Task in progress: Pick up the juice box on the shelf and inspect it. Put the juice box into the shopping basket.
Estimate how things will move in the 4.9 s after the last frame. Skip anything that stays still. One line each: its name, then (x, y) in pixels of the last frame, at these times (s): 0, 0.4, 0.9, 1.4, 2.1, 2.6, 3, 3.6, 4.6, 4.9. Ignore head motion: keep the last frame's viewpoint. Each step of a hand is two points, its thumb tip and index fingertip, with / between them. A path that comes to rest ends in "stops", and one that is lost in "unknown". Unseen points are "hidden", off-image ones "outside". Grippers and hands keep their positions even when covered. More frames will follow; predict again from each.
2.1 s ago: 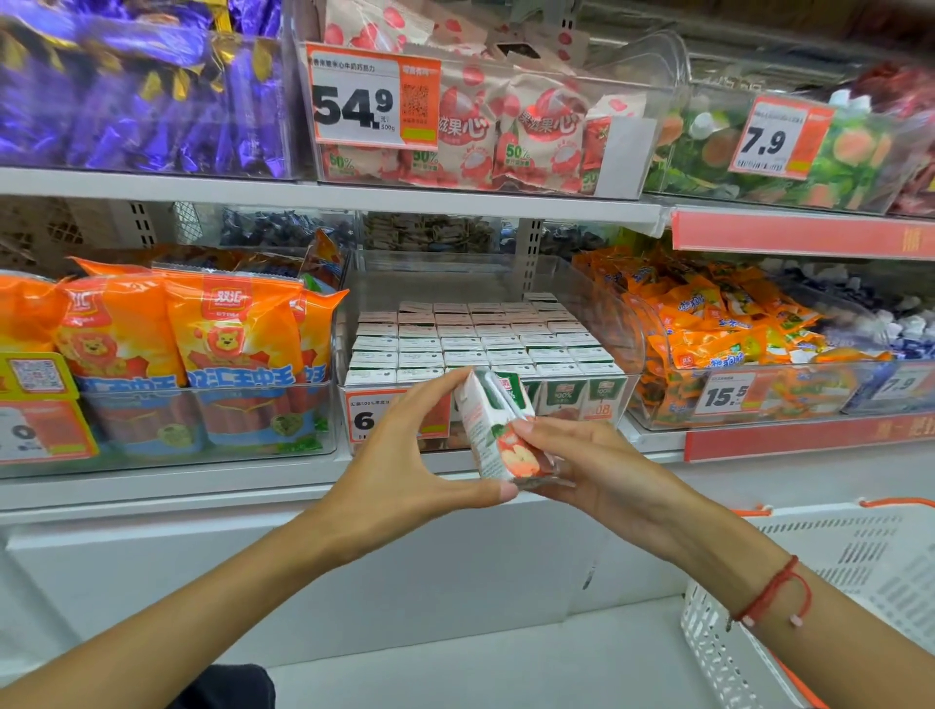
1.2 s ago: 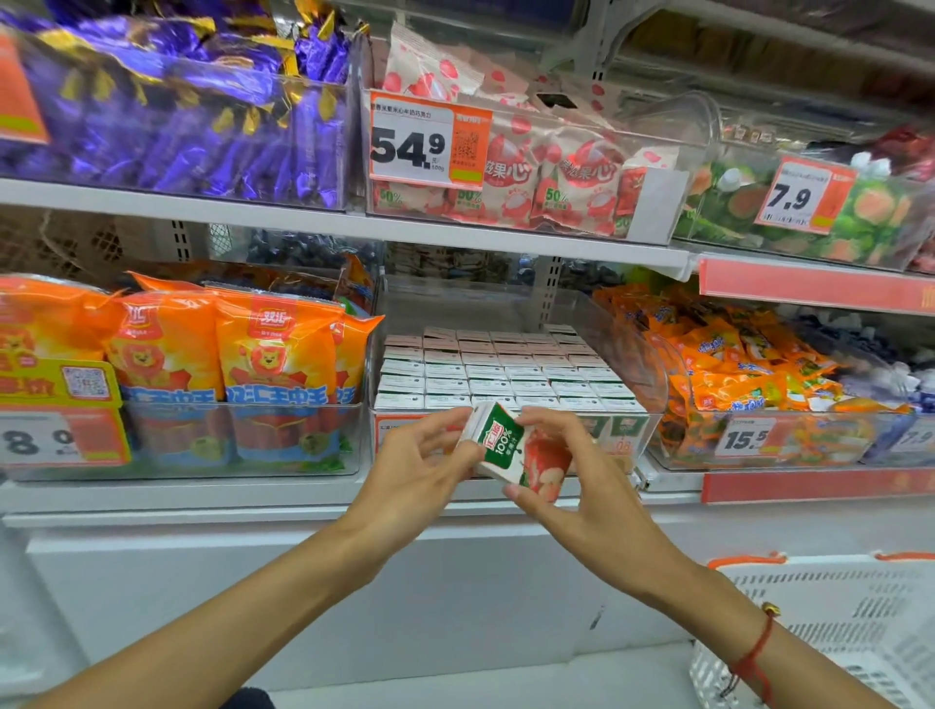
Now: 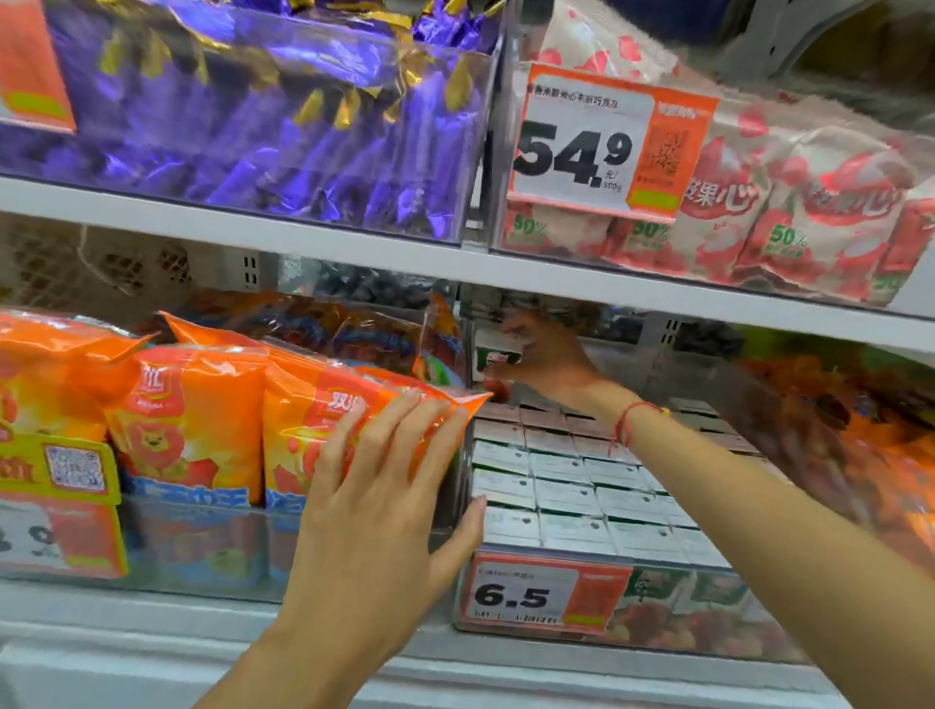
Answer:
apple juice box: (497, 361) (498, 398) hidden hidden hidden hidden hidden hidden hidden hidden
orange juice box: hidden hidden hidden (545, 378) outside outside outside outside outside hidden
left hand: (476, 500)/(450, 418) (472, 499)/(448, 420) (472, 499)/(448, 418) (473, 498)/(449, 416) (747, 682)/(745, 677) (754, 658)/outside outside/(888, 706) outside outside outside
right hand: (485, 373)/(498, 334) (493, 384)/(487, 386) (544, 391)/(525, 382) (546, 366)/(542, 342) (789, 623)/(722, 628) (907, 703)/(775, 657) outside/(922, 707) outside outside outside

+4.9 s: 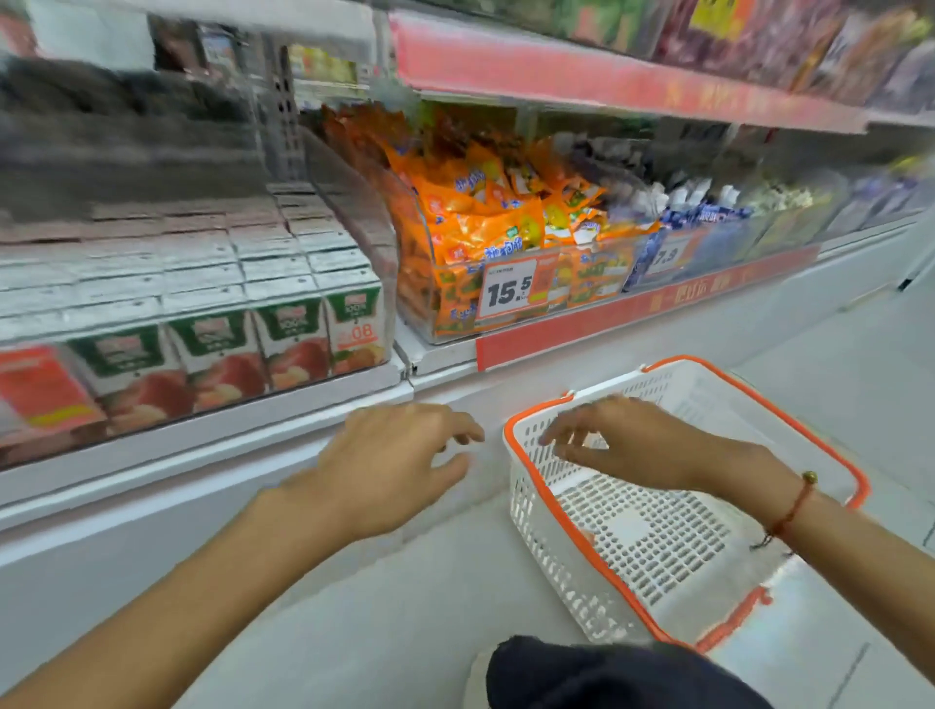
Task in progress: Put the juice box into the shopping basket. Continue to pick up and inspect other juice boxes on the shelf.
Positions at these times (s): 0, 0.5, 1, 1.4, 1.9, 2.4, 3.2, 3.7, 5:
apple juice box: hidden hidden hidden (78, 229) outside outside outside outside outside
left hand: (478, 448)/(493, 426) outside outside outside outside outside outside outside outside
right hand: (555, 448)/(539, 445) (92, 306)/(87, 320) (60, 229)/(51, 197) (66, 236)/(89, 223) outside outside outside outside outside

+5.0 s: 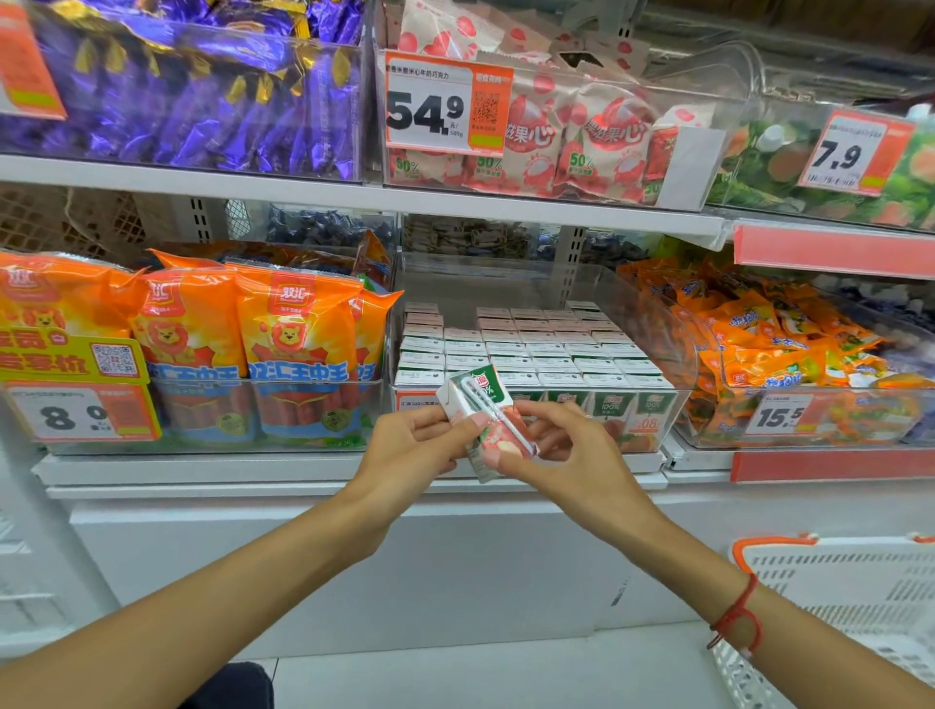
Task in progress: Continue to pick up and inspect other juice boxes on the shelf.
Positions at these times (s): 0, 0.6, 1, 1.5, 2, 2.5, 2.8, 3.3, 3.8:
apple juice box: (489, 421) (494, 432) (481, 410) (479, 412) (501, 422) (503, 424) (504, 411) (505, 405) (490, 321)
left hand: (488, 415)/(486, 407) (485, 437)/(495, 423) (504, 442)/(483, 378) (489, 401)/(457, 364) (494, 396)/(499, 429) (528, 420)/(506, 421) (536, 471)/(498, 348) (489, 382)/(498, 384) (411, 361)/(397, 299)
right hand: (483, 451)/(501, 410) (495, 453)/(503, 423) (511, 443)/(493, 410) (502, 473)/(492, 393) (519, 405)/(519, 395) (533, 394)/(511, 403) (512, 434)/(514, 396) (495, 444)/(505, 391) (488, 322)/(497, 274)

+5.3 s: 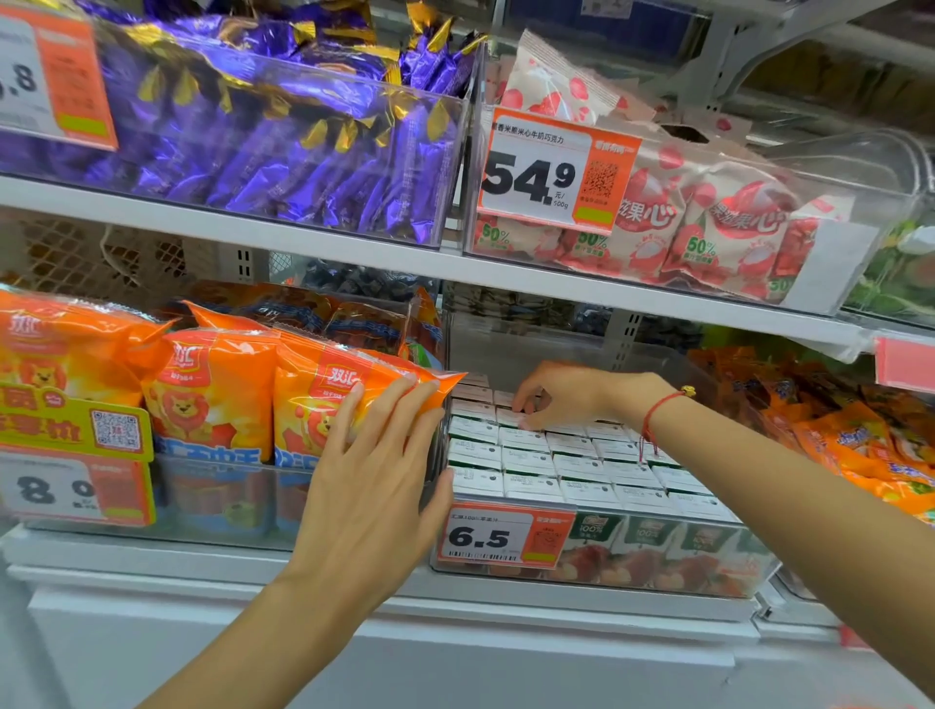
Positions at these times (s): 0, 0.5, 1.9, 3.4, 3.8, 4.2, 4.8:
orange juice box: (519, 418) (520, 416) (613, 589) (594, 571) (595, 557) (611, 574) (588, 584)
left hand: (449, 474)/(430, 419) (449, 469)/(432, 414) (607, 577)/(606, 552) (579, 523)/(594, 544) (595, 589)/(602, 510) (597, 612)/(616, 523) (565, 522)/(557, 525)
right hand: (514, 420)/(512, 412) (514, 421)/(514, 407) (635, 600)/(609, 548) (578, 650)/(596, 585) (665, 576)/(603, 537) (670, 580)/(613, 554) (642, 599)/(607, 566)

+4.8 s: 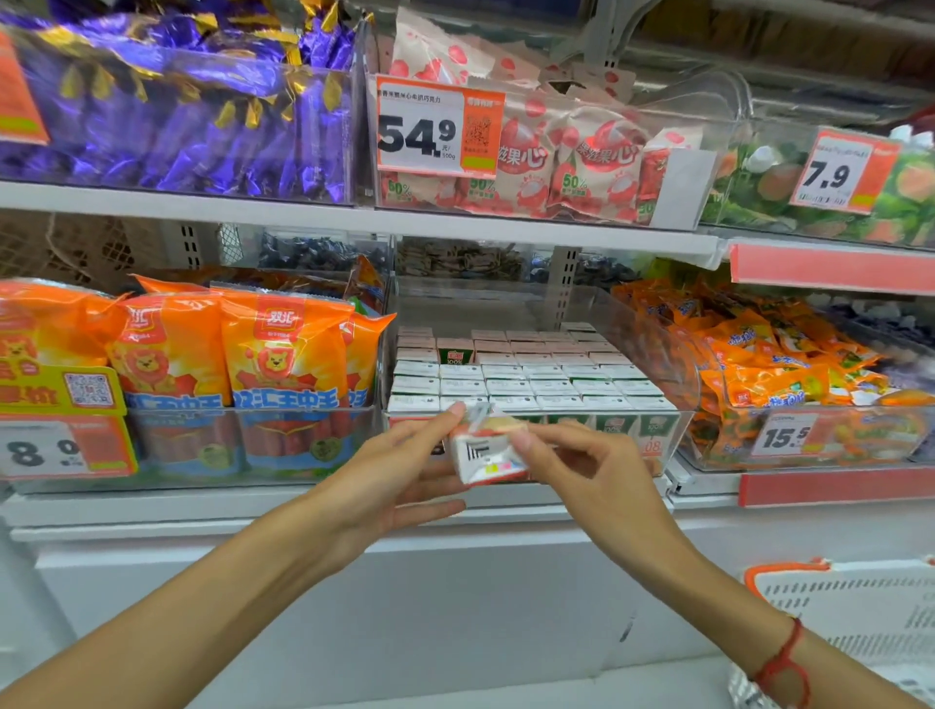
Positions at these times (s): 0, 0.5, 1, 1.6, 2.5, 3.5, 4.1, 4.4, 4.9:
orange juice box: (489, 447) (489, 453) (487, 424) (491, 441) (445, 330) hidden hidden hidden hidden
apple juice box: hidden hidden hidden hidden hidden (459, 372) (461, 371) (462, 365) (500, 381)
left hand: (471, 405)/(476, 420) (477, 435)/(465, 420) (486, 385)/(503, 422) (488, 423)/(505, 384) (387, 410)/(371, 360) (387, 411)/(373, 363) (387, 413)/(371, 364) (388, 410)/(372, 362) (465, 372)/(455, 348)
right hand: (518, 440)/(499, 427) (526, 428)/(492, 435) (492, 472)/(502, 404) (500, 455)/(501, 377) (454, 330)/(435, 288) (467, 375)/(462, 366) (455, 376)/(456, 365) (458, 367)/(460, 352) (513, 328)/(501, 306)

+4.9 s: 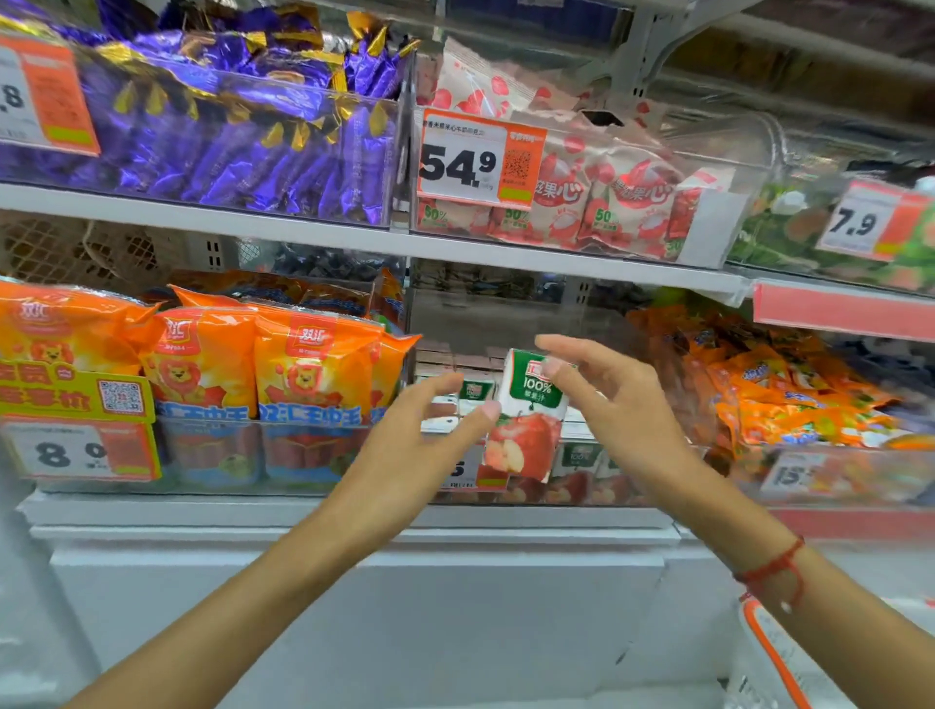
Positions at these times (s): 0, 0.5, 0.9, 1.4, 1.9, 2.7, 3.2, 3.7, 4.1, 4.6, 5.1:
apple juice box: (527, 415) (532, 495) (529, 462) (491, 480) (500, 476) (532, 473) (518, 492) (511, 479) (537, 479) (524, 476) (518, 460)
left hand: (498, 408)/(481, 376) (518, 481)/(518, 481) (513, 455)/(520, 448) (501, 448)/(500, 460) (493, 447)/(502, 462) (515, 497)/(528, 433) (511, 474)/(498, 418) (502, 453)/(501, 435) (536, 465)/(501, 480) (551, 541)/(502, 424) (497, 453)/(482, 424)
right hand: (542, 362)/(532, 340) (548, 464)/(533, 475) (541, 490)/(540, 461) (507, 494)/(505, 474) (488, 520)/(507, 468) (574, 456)/(548, 447) (534, 490)/(532, 434) (549, 489)/(524, 437) (559, 440)/(544, 506) (544, 486)/(531, 448) (520, 498)/(537, 439)

